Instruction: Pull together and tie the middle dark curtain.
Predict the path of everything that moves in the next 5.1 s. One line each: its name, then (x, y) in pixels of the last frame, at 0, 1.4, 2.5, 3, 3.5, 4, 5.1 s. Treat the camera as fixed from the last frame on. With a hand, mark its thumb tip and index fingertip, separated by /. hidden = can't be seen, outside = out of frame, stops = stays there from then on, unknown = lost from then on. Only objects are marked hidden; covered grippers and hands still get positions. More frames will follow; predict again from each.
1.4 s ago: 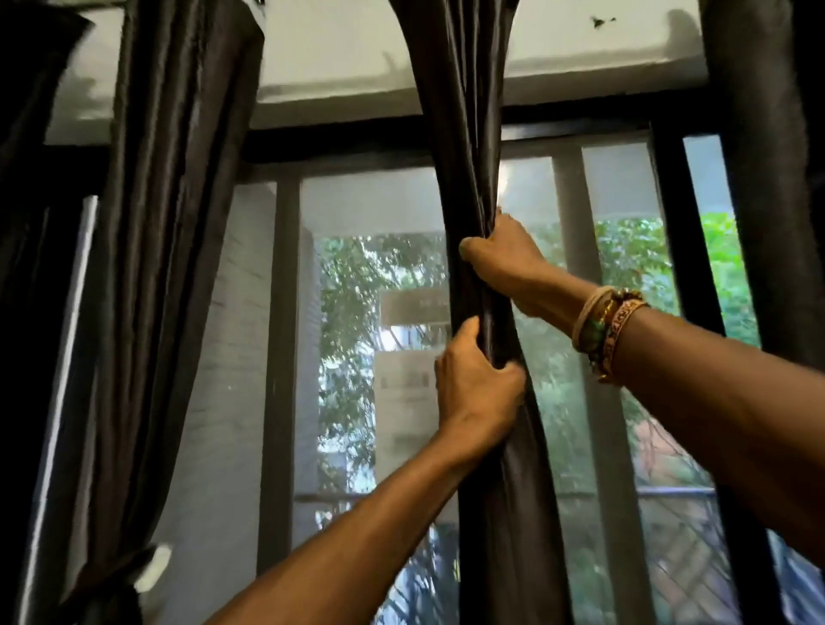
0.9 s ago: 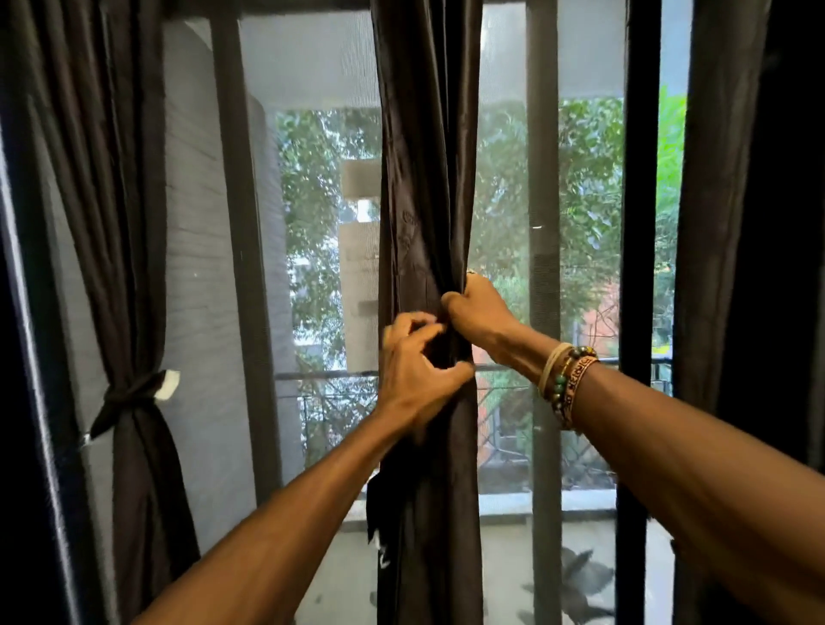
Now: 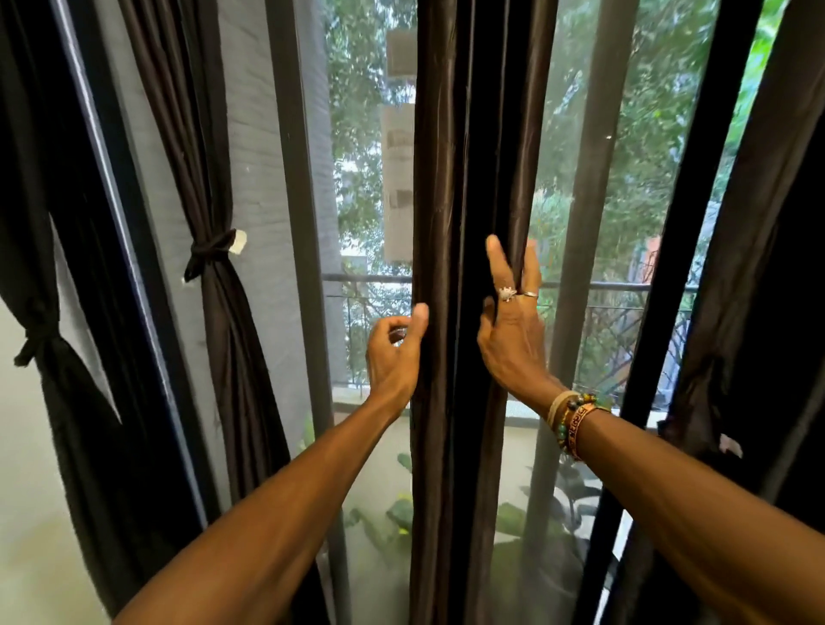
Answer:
dark brown curtain: (462, 296) (455, 331) (474, 339) (491, 340) (490, 335) (515, 349) (482, 297)
left hand: (430, 312)/(414, 323) (409, 340)/(390, 307) (408, 329)/(395, 331) (460, 342)/(450, 335) (451, 330)/(447, 330) (431, 338)/(411, 315) (481, 349)/(477, 326)
right hand: (495, 307)/(488, 238) (449, 323)/(454, 334) (494, 323)/(500, 334) (463, 328)/(456, 335) (525, 323)/(534, 340) (594, 342)/(601, 369) (485, 302)/(466, 310)

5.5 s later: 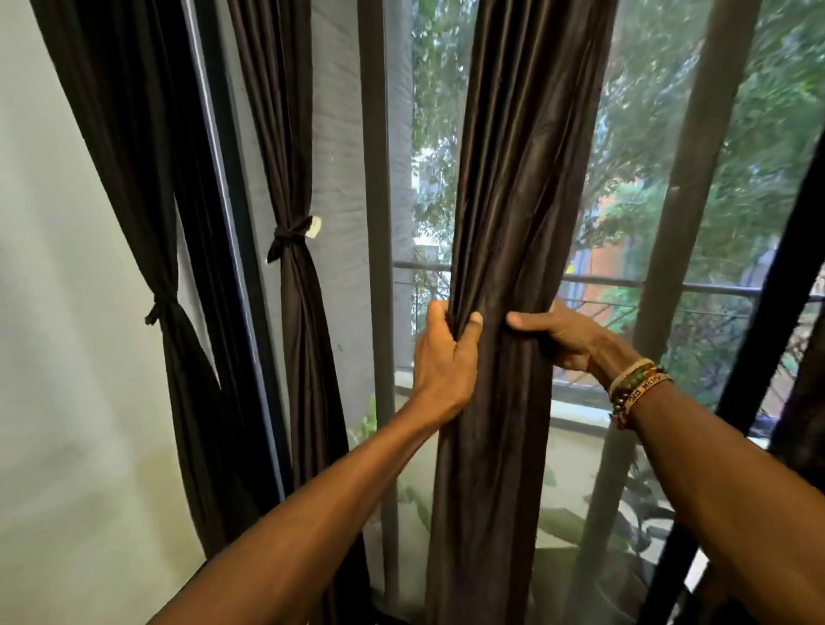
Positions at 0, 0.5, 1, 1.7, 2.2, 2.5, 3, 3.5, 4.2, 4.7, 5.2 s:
dark brown curtain: (505, 303) (553, 298) (553, 308) (551, 313) (556, 312) (554, 310) (555, 313) (556, 311) (555, 311) (545, 320) (535, 320)
left hand: (479, 310)/(466, 314) (554, 314)/(537, 315) (535, 310)/(557, 316) (546, 329)/(538, 342) (560, 334)/(528, 366) (559, 340)/(531, 368) (559, 344)/(522, 361) (550, 371)/(530, 356) (520, 397)/(524, 368) (529, 329)/(522, 363) (533, 338)/(494, 343)
right hand: (512, 330)/(490, 315) (542, 332)/(535, 322) (574, 329)/(551, 329) (522, 327)/(521, 341) (538, 341)/(528, 338) (543, 354)/(529, 345) (539, 354)/(529, 359) (534, 350)/(521, 357) (535, 350)/(557, 379) (554, 351)/(557, 366) (572, 337)/(575, 338)

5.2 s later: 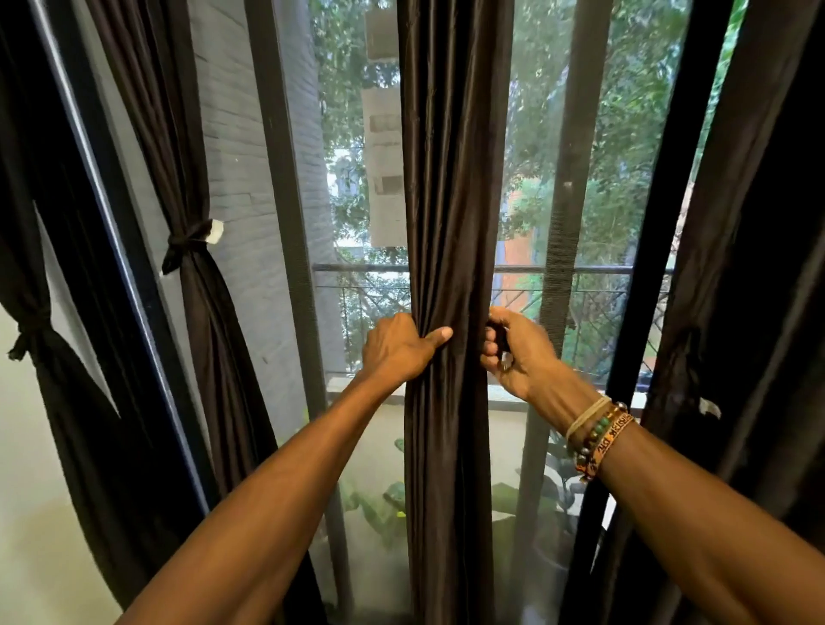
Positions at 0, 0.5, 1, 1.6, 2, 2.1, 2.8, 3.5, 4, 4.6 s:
dark brown curtain: (451, 309) (448, 311) (450, 305) (443, 297) (447, 286) (448, 287) (455, 284) (464, 279) (452, 279) (457, 276)
left hand: (451, 327)/(416, 335) (453, 350)/(454, 354) (416, 330)/(433, 342) (478, 385)/(456, 345) (438, 347)/(447, 338) (429, 340)/(431, 338) (440, 358)/(438, 331) (459, 355)/(456, 341) (446, 347)/(451, 329) (436, 334)/(437, 322)
right hand: (485, 322)/(488, 322) (461, 355)/(462, 325) (457, 367)/(449, 355) (433, 333)/(437, 350) (457, 323)/(453, 352) (460, 324)/(462, 346) (467, 317)/(478, 342) (458, 315)/(471, 327) (456, 321)/(455, 319) (455, 326)/(473, 343)

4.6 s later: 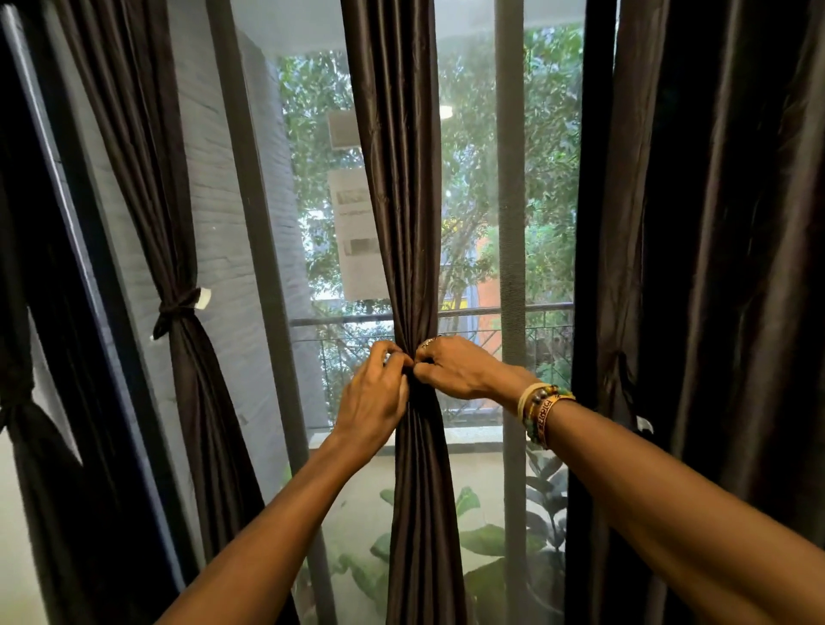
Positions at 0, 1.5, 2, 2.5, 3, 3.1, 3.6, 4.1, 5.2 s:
dark brown curtain: (415, 322) (415, 337) (412, 319) (411, 311) (420, 317) (420, 317) (413, 308) (413, 279) (434, 248)
left hand: (401, 374)/(402, 363) (399, 383)/(394, 387) (427, 359)/(416, 352) (428, 354)/(432, 350) (434, 323)/(438, 324) (436, 314)/(438, 314) (427, 305)/(427, 308) (436, 319)/(438, 330) (509, 302)/(433, 259)
right hand: (416, 365)/(432, 378) (443, 345)/(442, 340) (394, 332)/(412, 330) (405, 333)/(421, 341) (404, 302)/(425, 313) (400, 299)/(424, 312) (402, 302)/(415, 313) (403, 284)/(420, 290) (500, 291)/(507, 255)

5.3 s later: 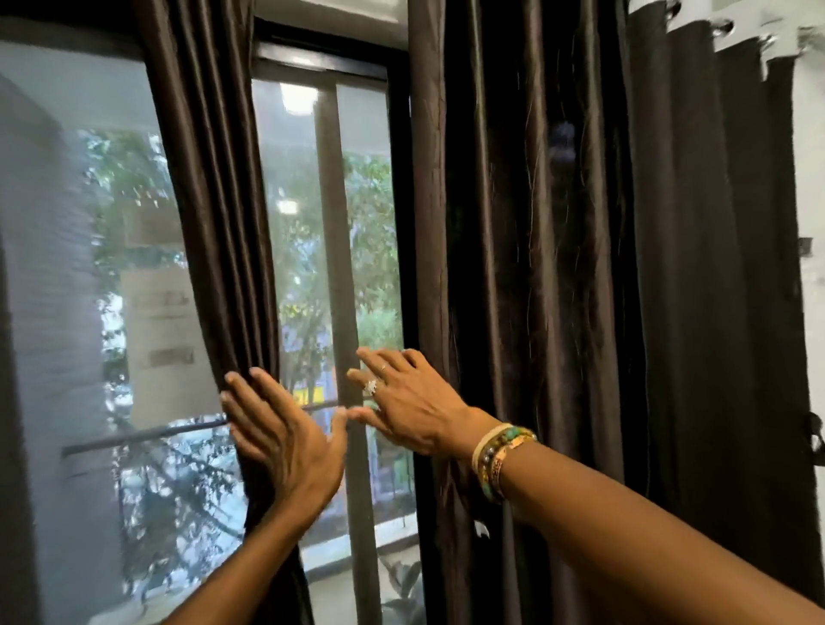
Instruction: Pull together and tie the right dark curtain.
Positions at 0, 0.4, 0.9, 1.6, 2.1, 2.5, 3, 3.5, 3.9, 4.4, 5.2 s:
dark brown curtain: (249, 367) (304, 457) stops
dark brown curtain: (531, 341) (531, 341) (531, 341) (557, 242) (571, 232) (586, 225) (565, 231) (575, 230) (575, 239) (550, 224) (528, 216)
left hand: (351, 408)/(258, 373) (443, 354)/(439, 345) (489, 308)/(476, 301) (493, 271)/(479, 264) (472, 260)/(460, 241) (506, 252)/(476, 232) (449, 275)/(446, 255) (511, 257)/(506, 256) (497, 255)/(489, 251) (509, 272)/(491, 223) (516, 179)/(457, 157)
right hand: (352, 411)/(357, 370) (469, 336)/(470, 322) (529, 317)/(522, 281) (539, 251)/(562, 226) (535, 214)/(532, 203) (450, 198)/(438, 197) (564, 209)/(596, 208) (524, 206)/(522, 219) (533, 165)/(529, 171) (520, 209)/(512, 205) (499, 163)/(512, 120)

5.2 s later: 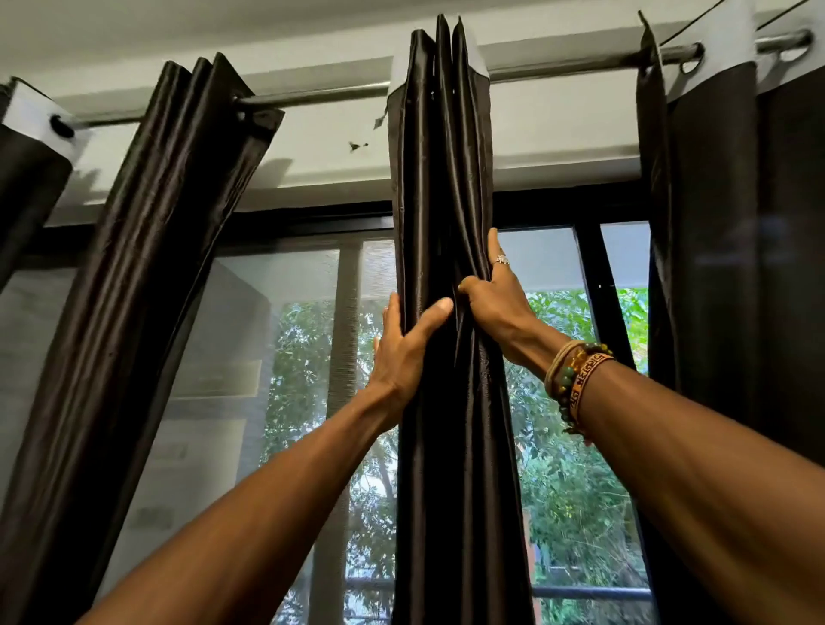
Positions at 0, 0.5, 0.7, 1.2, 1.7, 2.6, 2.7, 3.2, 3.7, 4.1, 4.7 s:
dark brown curtain: (451, 361) (446, 366) (451, 394) (454, 599) outside outside outside outside outside outside outside
left hand: (456, 303)/(405, 284) (476, 331)/(450, 310) (474, 368)/(462, 333) (420, 480)/(465, 507) outside outside outside outside outside outside outside
right hand: (459, 284)/(486, 228) (433, 239)/(439, 249) (394, 259)/(407, 279) (453, 503)/(453, 503) outside outside outside outside outside outside outside

